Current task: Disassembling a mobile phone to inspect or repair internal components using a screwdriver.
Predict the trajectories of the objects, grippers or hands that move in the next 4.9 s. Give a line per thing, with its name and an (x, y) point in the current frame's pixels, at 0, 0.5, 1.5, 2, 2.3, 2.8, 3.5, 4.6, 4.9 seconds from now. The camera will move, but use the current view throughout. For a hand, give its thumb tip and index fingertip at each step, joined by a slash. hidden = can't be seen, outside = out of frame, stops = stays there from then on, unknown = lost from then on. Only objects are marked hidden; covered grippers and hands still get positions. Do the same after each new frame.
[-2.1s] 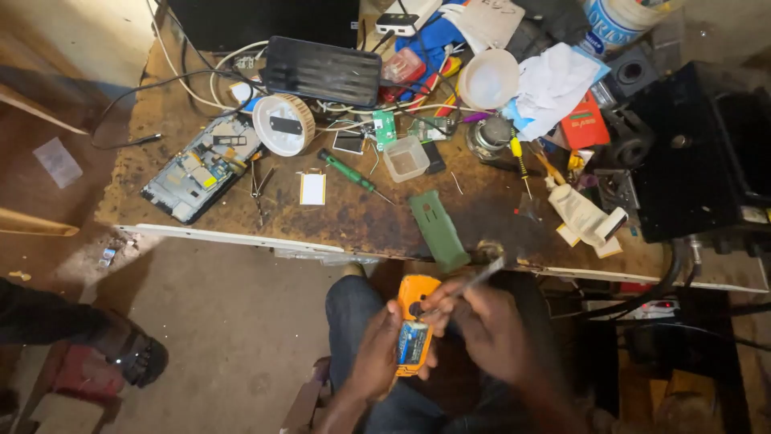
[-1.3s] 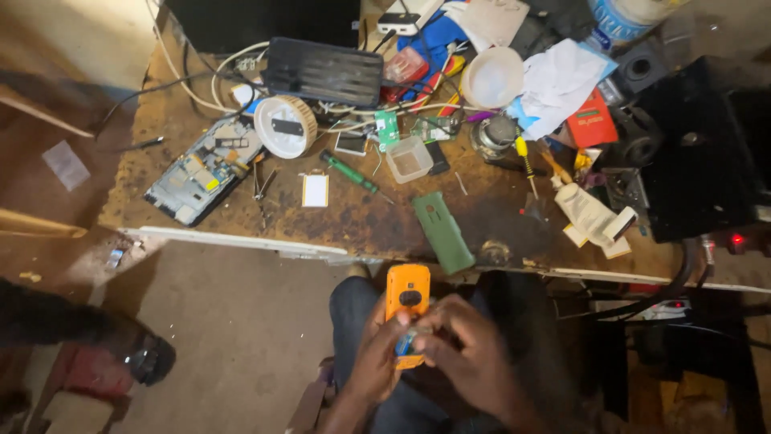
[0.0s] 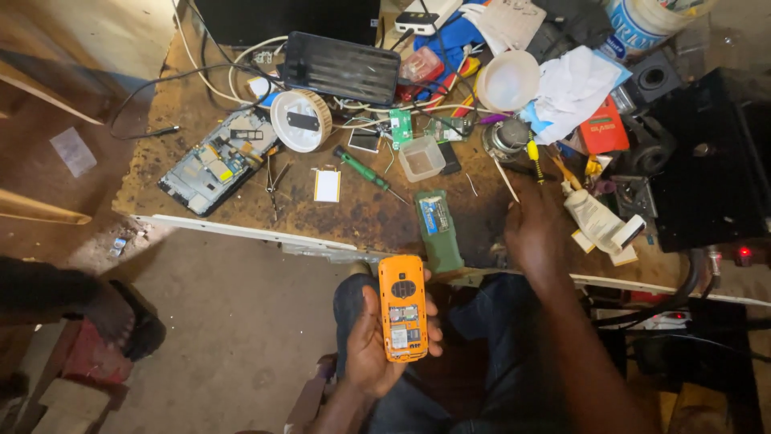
orange mobile phone: (404, 309) (401, 309) (405, 326) (415, 341) (419, 344) (419, 343) (427, 355) (426, 351) (422, 349)
green screwdriver: (369, 174) (369, 174) (354, 163) (478, 288) (463, 316) (461, 319) (471, 328) (475, 302) (466, 299)
left hand: (365, 291)/(426, 275) (367, 290)/(425, 277) (378, 307)/(418, 271) (388, 297)/(432, 281) (391, 298)/(438, 285) (394, 299)/(441, 285) (412, 307)/(450, 302) (410, 300)/(449, 299) (402, 298)/(444, 295)
right hand: (519, 209)/(513, 183) (523, 202)/(515, 188) (359, 175)/(340, 148) (474, 294)/(511, 259) (459, 330)/(484, 299) (459, 330)/(482, 309) (476, 343)/(472, 335) (467, 309)/(492, 292) (461, 305)/(481, 286)

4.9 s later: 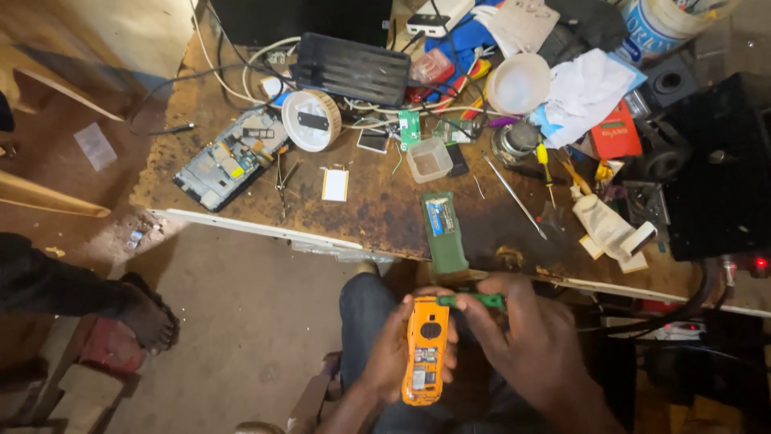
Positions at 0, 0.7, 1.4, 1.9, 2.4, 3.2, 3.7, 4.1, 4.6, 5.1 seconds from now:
orange mobile phone: (426, 350) (422, 345) (427, 326) (438, 296) (436, 307) (454, 326) (436, 306) (430, 304) stops
green screwdriver: (470, 301) (459, 305) (500, 265) (495, 271) (516, 292) (516, 290) (501, 270) (488, 265) stops
green phone back cover: (443, 234) (443, 234) (443, 234) (443, 234) (443, 234) (443, 234) (435, 219) stops
left hand: (408, 298)/(450, 297) (403, 293)/(443, 293) (404, 278)/(440, 254) (415, 247)/(458, 236) (417, 258)/(470, 260) (439, 275)/(483, 285) (417, 261)/(459, 258) (406, 255)/(455, 253) stops
right hand: (466, 307)/(487, 289) (462, 322)/(469, 302) (499, 276)/(511, 270) (500, 284)/(500, 277) (517, 308)/(542, 298) (515, 299)/(521, 280) (502, 277)/(527, 263) (504, 281)/(502, 263) (501, 272)/(516, 255) (505, 282)/(518, 267)

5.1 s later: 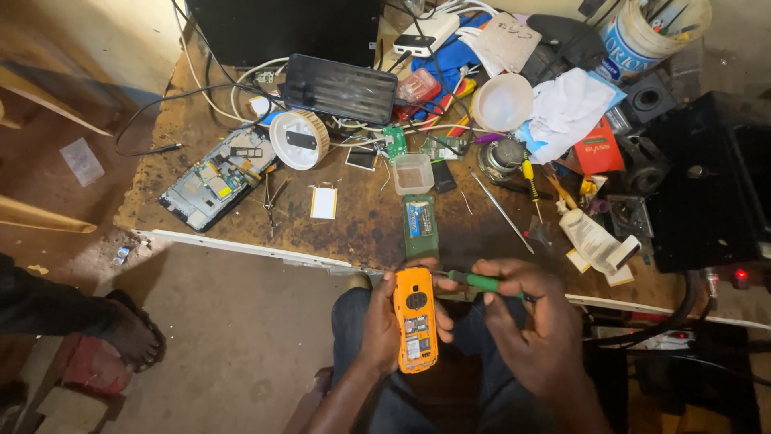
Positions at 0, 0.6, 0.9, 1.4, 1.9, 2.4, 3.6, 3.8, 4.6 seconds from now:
green screwdriver: (477, 281) (479, 284) (479, 285) (479, 282) (479, 282) (462, 268) (445, 345) stops
right hand: (489, 299)/(501, 285) (490, 300)/(504, 292) (492, 300)/(501, 291) (482, 297)/(506, 279) (485, 298)/(504, 287) (469, 286)/(472, 279) (449, 360)/(445, 335) (453, 359)/(460, 349) (451, 353)/(454, 344)

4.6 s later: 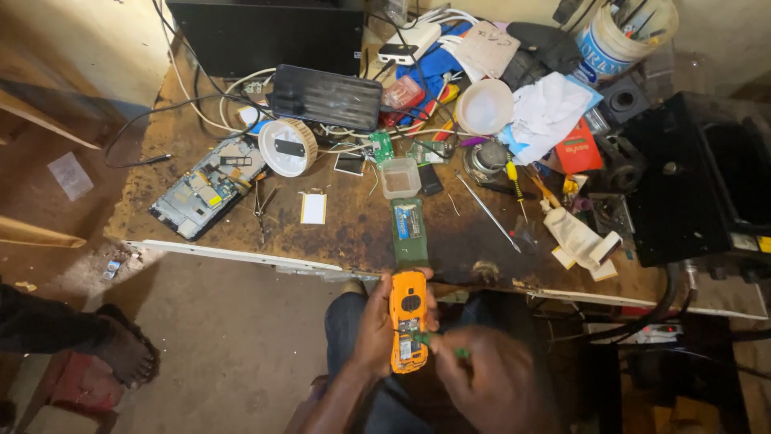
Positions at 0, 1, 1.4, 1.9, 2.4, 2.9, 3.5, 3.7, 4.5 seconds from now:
green screwdriver: (436, 344) (434, 335) (433, 335) (436, 334) (454, 329) (443, 278) (475, 338) (472, 336) (461, 327)
left hand: (383, 273)/(434, 275) (383, 276)/(432, 273) (382, 275)/(429, 272) (382, 274)/(430, 274) (382, 274)/(431, 271) (385, 275)/(425, 252) (374, 269)/(435, 276) (376, 271)/(439, 277) (372, 276)/(430, 278)
right hand: (442, 352)/(445, 343) (444, 351)/(444, 350) (439, 354)/(439, 349) (445, 349)/(446, 323) (453, 345)/(478, 325) (454, 295)/(451, 290) (478, 342)/(497, 331) (474, 342)/(491, 329) (464, 330)/(462, 323)

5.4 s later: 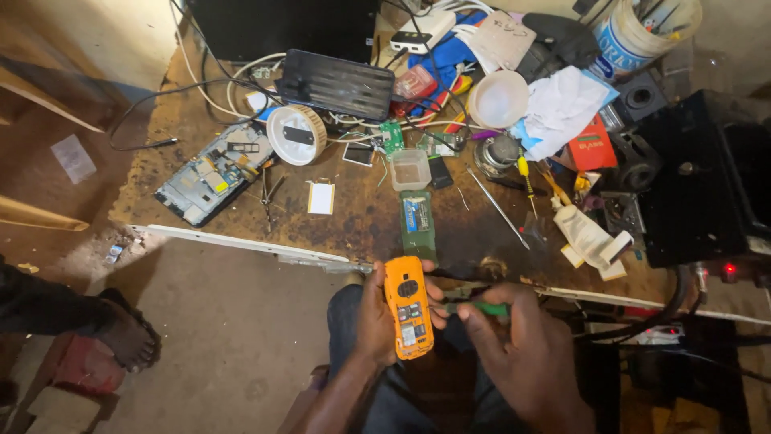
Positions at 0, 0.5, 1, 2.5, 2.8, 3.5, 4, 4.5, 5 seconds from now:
orange mobile phone: (408, 307) (406, 304) (404, 299) (397, 283) stops
green screwdriver: (475, 309) (463, 309) (462, 307) (438, 353) (435, 350) (429, 344) (432, 338) stops
left hand: (376, 263)/(435, 269) (372, 261)/(430, 265) (370, 260)/(428, 258) (365, 255)/(414, 241) (366, 254)/(412, 242) (359, 255)/(400, 240) (359, 255)/(399, 239) (362, 256)/(402, 243) (365, 257)/(405, 242)
right hand: (468, 317)/(489, 301) (464, 329)/(476, 311) (468, 324)/(477, 311) (444, 364)/(457, 364) (442, 361)/(459, 353) (430, 353)/(445, 337) (437, 343)/(453, 332) (436, 343)/(443, 325) (434, 352)/(445, 324)

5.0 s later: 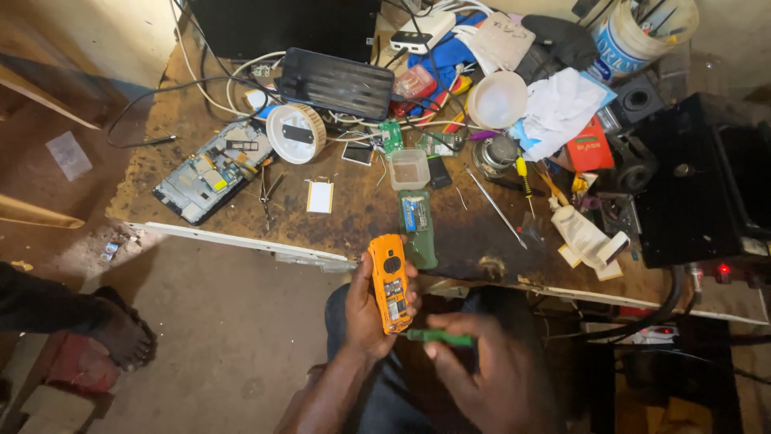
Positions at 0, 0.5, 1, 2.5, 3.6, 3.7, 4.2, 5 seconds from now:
green screwdriver: (432, 336) (431, 342) (433, 342) (464, 339) (443, 339) (442, 336) (448, 325) (443, 326)
left hand: (364, 256)/(404, 242) (362, 254)/(404, 241) (362, 256)/(406, 243) (364, 254)/(408, 243) (376, 257)/(419, 246) (372, 256)/(413, 247) (364, 255)/(404, 243) (363, 253)/(403, 241)
right hand: (433, 351)/(443, 324) (446, 357)/(446, 346) (437, 350)/(451, 337) (473, 350)/(478, 345) (452, 347)/(451, 339) (452, 343)/(450, 339) (451, 330)/(470, 313) (459, 352)/(456, 336)

